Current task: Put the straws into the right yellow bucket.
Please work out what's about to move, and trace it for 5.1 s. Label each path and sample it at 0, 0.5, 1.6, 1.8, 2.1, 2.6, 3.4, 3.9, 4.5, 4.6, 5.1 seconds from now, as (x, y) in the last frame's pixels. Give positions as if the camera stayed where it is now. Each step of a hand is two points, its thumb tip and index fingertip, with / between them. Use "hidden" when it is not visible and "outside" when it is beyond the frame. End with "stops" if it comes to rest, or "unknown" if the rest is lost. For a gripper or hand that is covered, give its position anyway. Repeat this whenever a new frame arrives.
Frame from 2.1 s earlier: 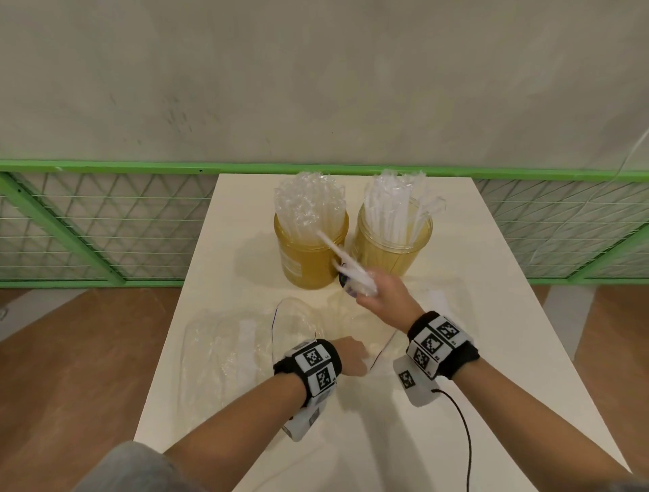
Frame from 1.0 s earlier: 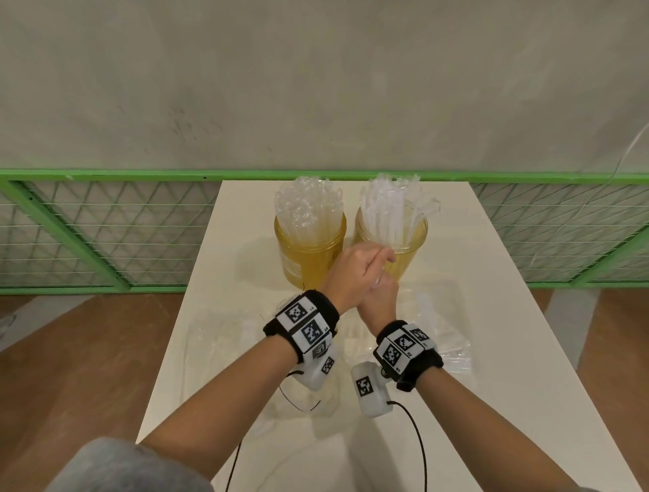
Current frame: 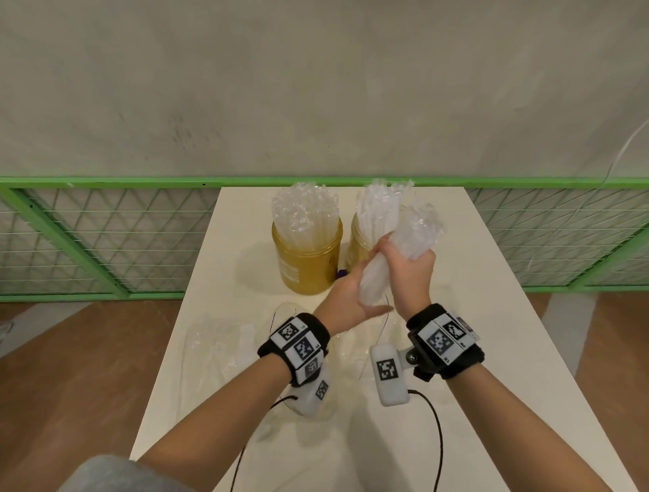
bundle of wrapped straws: (400, 254) (407, 244) (438, 178) (420, 196) (410, 208) hidden hidden hidden hidden hidden hidden
bundle of wrapped straws: (423, 356) (423, 356) (423, 356) (423, 356) (423, 356) (423, 356) (423, 356) (423, 356) (423, 356) (423, 356) (374, 354)
left hand: (392, 306)/(374, 254) (361, 297)/(367, 271) (373, 240)/(349, 212) (392, 239)/(348, 200) (404, 218)/(351, 191) (398, 187)/(358, 173) (380, 194)/(378, 187) (372, 194)/(377, 186) (341, 354)/(344, 319) (339, 357)/(346, 318) (338, 361)/(347, 322)
right hand: (379, 240)/(384, 240) (384, 230)/(392, 228) (423, 168)/(425, 172) (400, 196)/(405, 207) (384, 222)/(391, 230) (410, 182)/(416, 160) (386, 193)/(378, 199) (397, 209)/(392, 195) (371, 377)/(360, 334) (376, 382)/(362, 338) (370, 369)/(367, 349)

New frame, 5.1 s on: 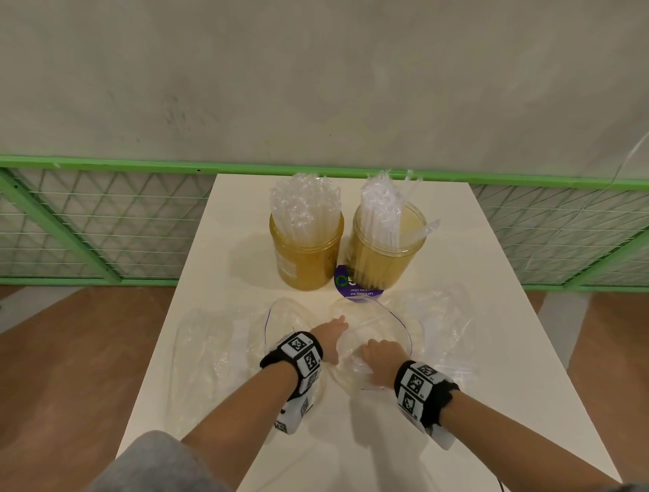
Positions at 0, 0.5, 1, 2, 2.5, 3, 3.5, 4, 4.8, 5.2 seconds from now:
bundle of wrapped straws: (373, 357) (363, 327) (373, 326) (378, 351) (411, 271) (427, 272) (399, 289) (399, 294) (393, 253) (407, 219)
left hand: (335, 360)/(345, 319) (334, 356)/(341, 317) (335, 354)/(343, 316) (345, 357)/(345, 317) (351, 372)/(346, 318) (344, 377)/(356, 325) (377, 362)/(375, 353) (380, 406)/(373, 395) (408, 239)/(406, 197) (387, 256)/(391, 228)
right hand: (367, 368)/(364, 348) (370, 336)/(362, 315) (372, 331)/(372, 317) (365, 363)/(377, 359) (391, 264)/(391, 280) (433, 238)/(428, 250) (381, 284)/(374, 301) (379, 292)/(380, 312) (374, 245)/(364, 247) (376, 220)/(379, 221)

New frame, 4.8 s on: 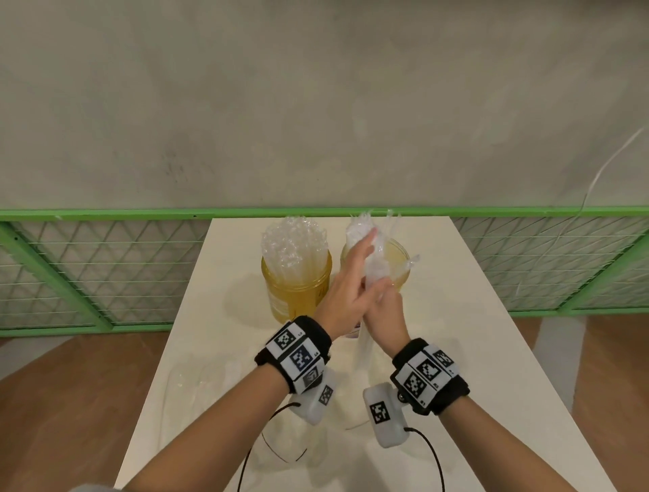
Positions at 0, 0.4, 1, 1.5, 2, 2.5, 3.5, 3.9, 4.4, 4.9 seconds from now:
bundle of wrapped straws: (374, 289) (386, 258) (418, 206) (392, 234) hidden hidden hidden hidden hidden hidden
left hand: (387, 275)/(383, 237) (372, 291)/(374, 265) (365, 268)/(342, 229) (384, 253)/(357, 212) (375, 219)/(349, 210) (361, 226)/(364, 226) (360, 227)/(370, 228) (367, 227)/(374, 222) (368, 231)/(368, 225) (369, 215)/(359, 206)
right hand: (358, 282)/(350, 284) (358, 259)/(360, 260) (413, 192)/(411, 191) (374, 247)/(379, 236) (397, 216)/(416, 211) (369, 229)/(375, 217) (384, 206)/(376, 222) (377, 237)/(373, 233) (361, 228)/(390, 196) (385, 211)/(379, 201)

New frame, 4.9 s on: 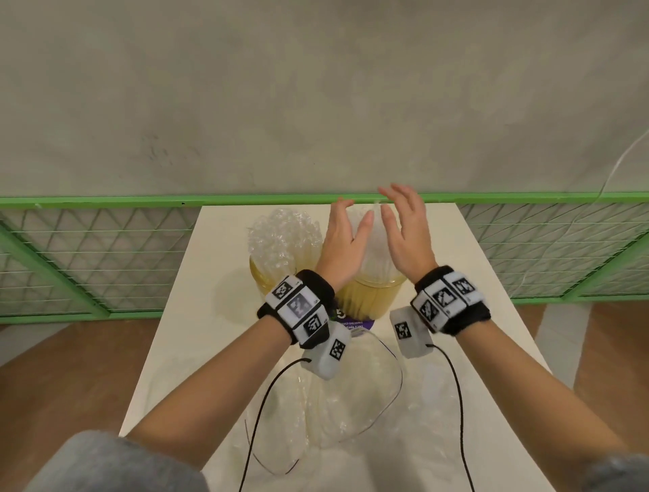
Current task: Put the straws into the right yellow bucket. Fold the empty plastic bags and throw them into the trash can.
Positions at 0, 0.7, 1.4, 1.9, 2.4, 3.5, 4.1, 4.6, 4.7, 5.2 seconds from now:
clear zip plastic bag: (221, 406) (233, 415) (244, 382) (261, 350) (282, 344) (278, 359) (274, 333) (281, 344) (273, 332) (274, 335)
clear zip plastic bag: (390, 396) (407, 424) outside stops
left hand: (368, 210)/(357, 199) (241, 353)/(255, 343) (210, 307)/(219, 324) (194, 296)/(206, 299) (221, 292)/(228, 306) (212, 291)/(230, 312) (180, 286)/(200, 287) (214, 309)/(220, 265) (195, 294)/(204, 263) (193, 287)/(203, 289)
right hand: (385, 205)/(379, 193) (387, 407)/(376, 384) (324, 403)/(321, 399) (309, 326)/(309, 314) (334, 298)/(349, 281) (377, 245)/(381, 237) (355, 304)/(343, 298) (353, 287)/(341, 284) (350, 293)/(343, 268) (347, 304)/(344, 274)

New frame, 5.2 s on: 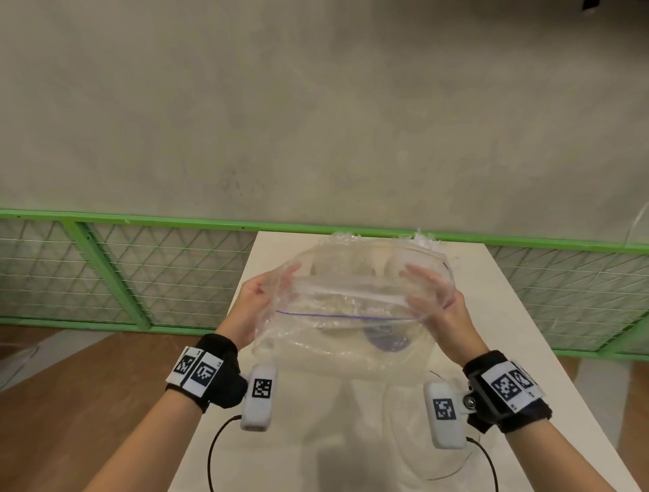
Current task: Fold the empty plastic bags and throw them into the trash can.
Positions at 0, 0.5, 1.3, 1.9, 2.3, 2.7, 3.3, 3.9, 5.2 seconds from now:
clear zip plastic bag: (353, 314) (360, 321) (360, 294) (355, 324) (348, 302) (345, 298) (349, 306) (352, 318) (361, 305)
left hand: (295, 274)/(297, 279) (293, 277)/(306, 286) (310, 297)/(313, 291) (319, 295)/(300, 249) (343, 300)/(344, 284) (339, 288)/(325, 266) (348, 298)/(340, 283) (317, 297)/(331, 287) (320, 303)/(334, 274)
right hand: (407, 298)/(404, 277) (418, 287)/(408, 295) (399, 286)/(410, 274) (406, 298)/(400, 293) (369, 288)/(407, 251) (383, 286)/(376, 283) (344, 293)/(360, 274) (384, 296)/(378, 286) (378, 305)/(381, 296)

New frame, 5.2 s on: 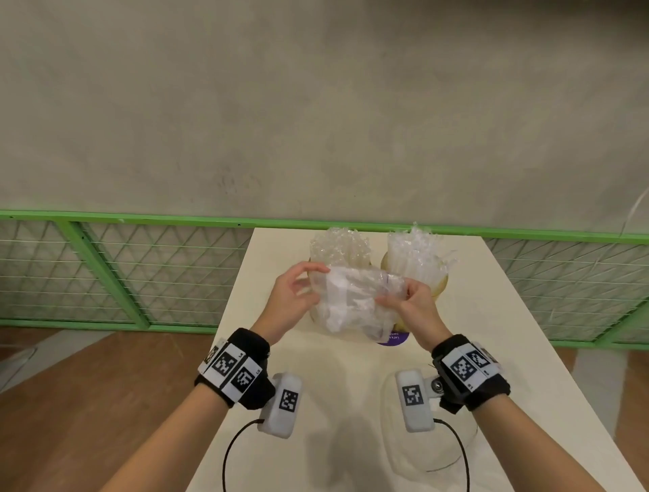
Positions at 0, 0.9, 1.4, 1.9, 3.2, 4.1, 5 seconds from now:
clear zip plastic bag: (357, 299) (347, 306) (355, 334) (352, 332) (352, 362) (349, 374) hidden
clear zip plastic bag: (460, 422) (460, 422) (460, 422) (460, 422) (460, 422) (460, 422) (424, 348)
left hand: (316, 298)/(329, 269) (326, 305)/(334, 288) (321, 323)/(336, 330) (345, 323)/(348, 307) (322, 366)/(334, 340) (336, 389)/(328, 354) (415, 377)/(403, 327)
right hand: (374, 299)/(377, 290) (367, 309)/(370, 291) (397, 288)/(367, 289) (354, 328)/(353, 319) (367, 360)/(370, 352) (357, 391)/(360, 357) (408, 276)/(413, 257)

